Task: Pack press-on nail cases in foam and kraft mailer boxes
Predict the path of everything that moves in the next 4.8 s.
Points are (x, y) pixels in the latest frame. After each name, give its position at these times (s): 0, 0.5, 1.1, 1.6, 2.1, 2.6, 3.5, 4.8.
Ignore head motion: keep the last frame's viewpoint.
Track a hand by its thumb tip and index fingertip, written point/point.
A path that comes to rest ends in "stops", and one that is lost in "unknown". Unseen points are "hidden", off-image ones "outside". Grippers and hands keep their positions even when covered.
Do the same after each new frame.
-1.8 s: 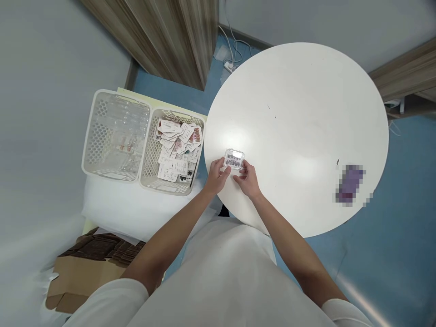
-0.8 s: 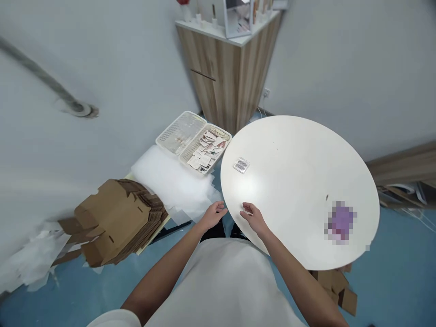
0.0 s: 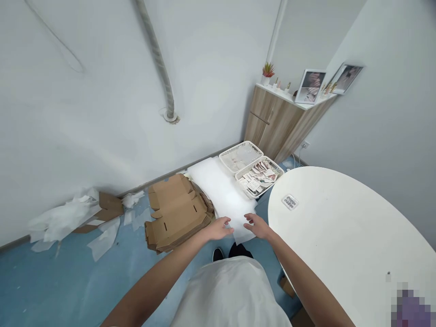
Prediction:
white foam wrapping sheet: hidden hidden (224, 177) (224, 177) (226, 181) (226, 176) (268, 194) (365, 256)
left hand: (234, 229)/(231, 220) (230, 194)/(230, 195) (227, 190)/(225, 194) (225, 189)/(227, 192) (226, 192)/(225, 195) (226, 190)/(227, 191) (254, 214)/(244, 204) (311, 244)/(310, 231)
right hand: (245, 223)/(244, 216) (229, 202)/(227, 194) (231, 192)/(228, 189) (226, 198)/(220, 194) (231, 195)/(232, 193) (221, 202)/(225, 185) (289, 222)/(286, 219) (323, 282)/(330, 269)

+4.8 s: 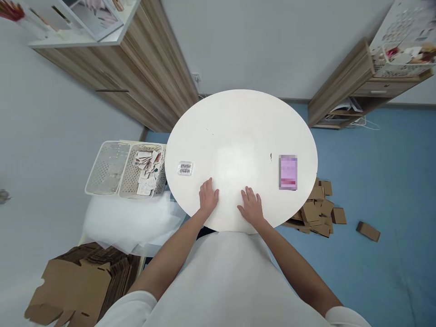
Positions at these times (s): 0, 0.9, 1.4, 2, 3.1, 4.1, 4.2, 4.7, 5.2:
clear plastic press-on nail case: (185, 168) (185, 168) (185, 170) (215, 183) (232, 198) stops
white foam wrapping sheet: (234, 177) (202, 177) (198, 177) (198, 177) (234, 188) (221, 192) (220, 192) (224, 186) (227, 179)
left hand: (217, 190)/(213, 179) (200, 189)/(196, 178) (181, 175)/(180, 168) (209, 193)/(210, 181) (224, 220)/(225, 205) (212, 206)/(215, 206) (211, 204)/(214, 205) (212, 204)/(217, 197) (223, 216)/(227, 207)
right hand: (240, 205)/(241, 192) (221, 197)/(223, 186) (183, 184)/(187, 173) (218, 196)/(218, 187) (236, 218)/(235, 214) (247, 210)/(247, 215) (247, 208)/(247, 214) (246, 207)/(242, 201) (236, 213)/(234, 208)

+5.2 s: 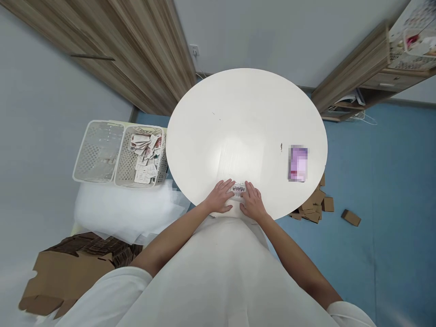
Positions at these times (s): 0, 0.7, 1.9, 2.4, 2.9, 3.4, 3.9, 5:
clear plastic press-on nail case: (238, 191) (235, 204) (235, 190) (236, 189) hidden hidden hidden hidden
white foam wrapping sheet: (240, 170) (235, 196) (238, 178) (237, 180) (235, 192) (227, 212) (229, 201) (233, 186)
left hand: (231, 207)/(235, 197) (230, 213)/(232, 205) (229, 185)/(230, 185) (222, 184)/(222, 184) (227, 201)/(233, 188) (221, 215)/(227, 205) (222, 192)/(222, 188) (230, 197)/(237, 188)
right hand: (244, 204)/(241, 198) (238, 214)/(237, 206) (245, 187)/(242, 186) (251, 187)/(249, 183) (239, 203)/(240, 193) (235, 218)/(238, 209) (244, 193)/(242, 197) (245, 193)/(259, 183)

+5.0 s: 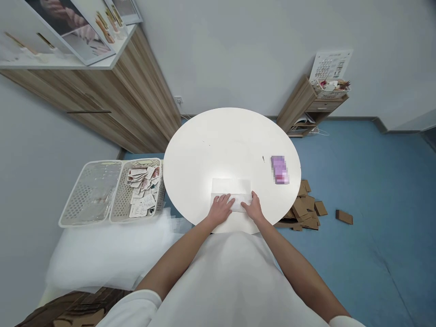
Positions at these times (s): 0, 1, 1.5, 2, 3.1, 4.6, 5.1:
left hand: (230, 210)/(235, 200) (235, 210)/(237, 195) (232, 218)/(235, 204) (222, 201)/(213, 196) (236, 210)/(239, 200) (227, 204)/(228, 199) (228, 208)/(227, 201)
right hand: (243, 203)/(253, 192) (242, 200)/(238, 198) (241, 208)/(239, 199) (240, 209)/(237, 201) (241, 204)/(239, 199) (238, 200)/(241, 193) (239, 211)/(238, 200)

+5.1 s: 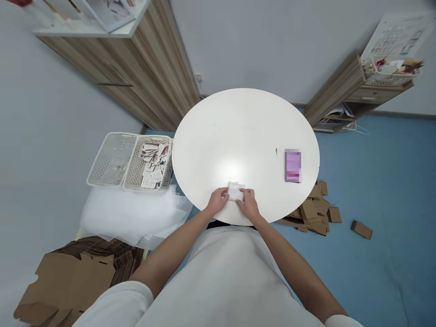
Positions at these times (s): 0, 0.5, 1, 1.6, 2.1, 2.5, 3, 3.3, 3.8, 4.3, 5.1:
white foam wrapping sheet: (236, 191) (236, 191) (221, 181) (187, 160) stops
flat kraft mailer box: (65, 284) (65, 284) (65, 284) (65, 284) (65, 284) (65, 284) (65, 284) (65, 284) (72, 295) (63, 303) (41, 313)
left hand: (228, 196)/(230, 190) (229, 200)/(226, 192) (218, 195)/(214, 185) (186, 175)/(179, 164) (186, 178)/(177, 165) (180, 196)/(178, 179) (145, 244)/(147, 231) (104, 291)/(102, 277) (106, 303)/(102, 294) (109, 298)/(102, 293) (76, 318)/(87, 307)
right hand: (239, 201)/(240, 191) (245, 203)/(247, 194) (226, 192)/(227, 183) (188, 169)/(194, 162) (192, 172)/(198, 164) (195, 189)/(196, 178) (172, 221)/(172, 213) (134, 252)/(130, 245) (113, 271)/(104, 264) (99, 282)/(84, 278) (86, 297)/(99, 278)

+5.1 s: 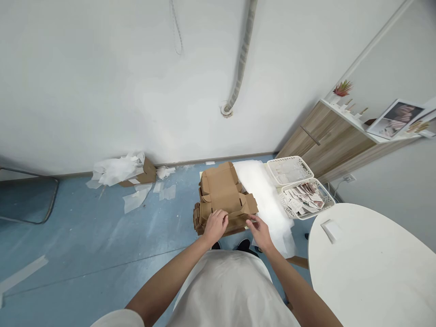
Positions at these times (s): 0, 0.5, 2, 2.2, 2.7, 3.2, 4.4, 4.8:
flat kraft mailer box: (225, 194) (230, 195) (374, 312) (369, 308) (372, 309) (367, 306) (363, 313) (352, 306)
left hand: (227, 218)/(229, 219) (234, 226)/(238, 226) (345, 289)/(341, 285) (344, 280)/(343, 279) (339, 269)/(337, 261) (337, 302)/(344, 306) (334, 302)/(364, 307) (324, 290)/(328, 259)
right hand: (248, 221)/(247, 216) (250, 210)/(260, 197) outside outside outside outside outside outside/(368, 323)

